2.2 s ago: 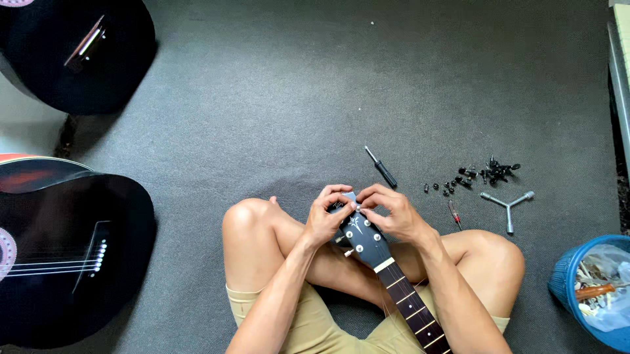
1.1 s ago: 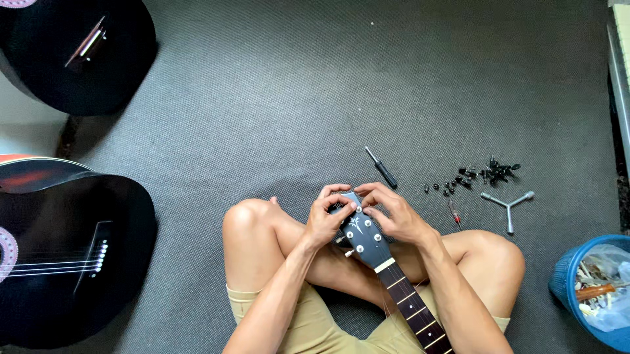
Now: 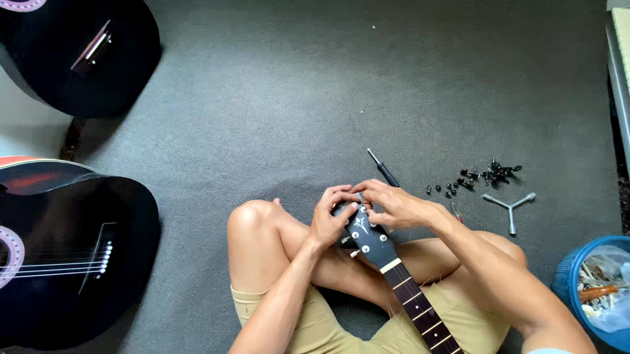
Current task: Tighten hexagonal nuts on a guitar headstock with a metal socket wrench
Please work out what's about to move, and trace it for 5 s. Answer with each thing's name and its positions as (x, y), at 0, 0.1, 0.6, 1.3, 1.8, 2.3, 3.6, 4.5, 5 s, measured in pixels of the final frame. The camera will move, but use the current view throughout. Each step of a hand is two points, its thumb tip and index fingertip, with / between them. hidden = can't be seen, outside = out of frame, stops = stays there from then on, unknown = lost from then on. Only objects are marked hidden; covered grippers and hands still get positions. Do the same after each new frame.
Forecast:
left hand: (356, 205)/(356, 199) (357, 209)/(362, 201) (361, 203)/(366, 200) (358, 204)/(360, 204) (361, 205)/(363, 204) (362, 206)/(363, 204) (365, 208)/(366, 203) (361, 203)/(366, 198) (367, 211)/(364, 208)
right hand: (368, 214)/(374, 212) (373, 212)/(378, 211) (373, 211)/(377, 208) (372, 208)/(372, 205) (374, 204)/(373, 207) (374, 210)/(375, 207) (373, 206)/(375, 206) (371, 196)/(370, 198) (364, 200)/(364, 201)

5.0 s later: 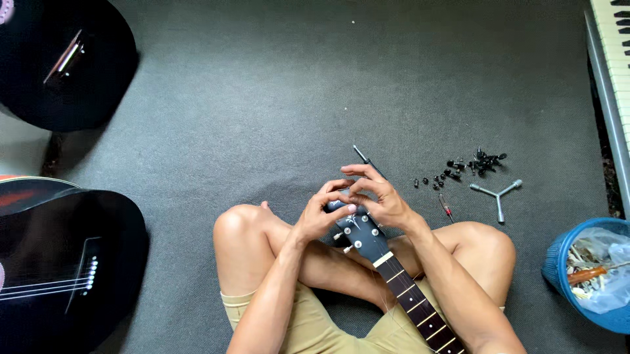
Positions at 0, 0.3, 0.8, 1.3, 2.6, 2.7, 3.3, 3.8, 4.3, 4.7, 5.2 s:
left hand: (354, 208)/(352, 205) (351, 217)/(347, 216) (360, 217)/(357, 213) (361, 218)/(360, 214) stops
right hand: (350, 197)/(350, 198) (371, 186)/(366, 177) (369, 215)/(363, 206) (368, 215)/(365, 209) (370, 215)/(364, 207) (370, 212)/(365, 209) (371, 214)/(366, 208) (366, 205)/(368, 215) (371, 216)/(366, 209) (366, 206)/(367, 215) (371, 215)/(366, 208)

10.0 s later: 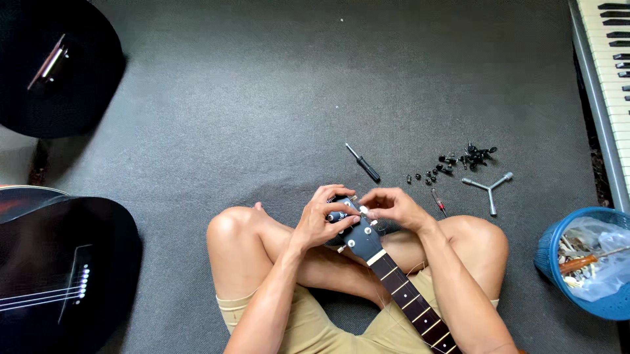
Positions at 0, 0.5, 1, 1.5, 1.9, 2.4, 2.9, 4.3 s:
right hand: (364, 214)/(358, 205) (358, 205)/(363, 214) (361, 210)/(361, 214) (364, 217)/(358, 207) (359, 204)/(365, 214) (362, 212)/(365, 216) (368, 217)/(362, 209) (363, 214)/(363, 215)

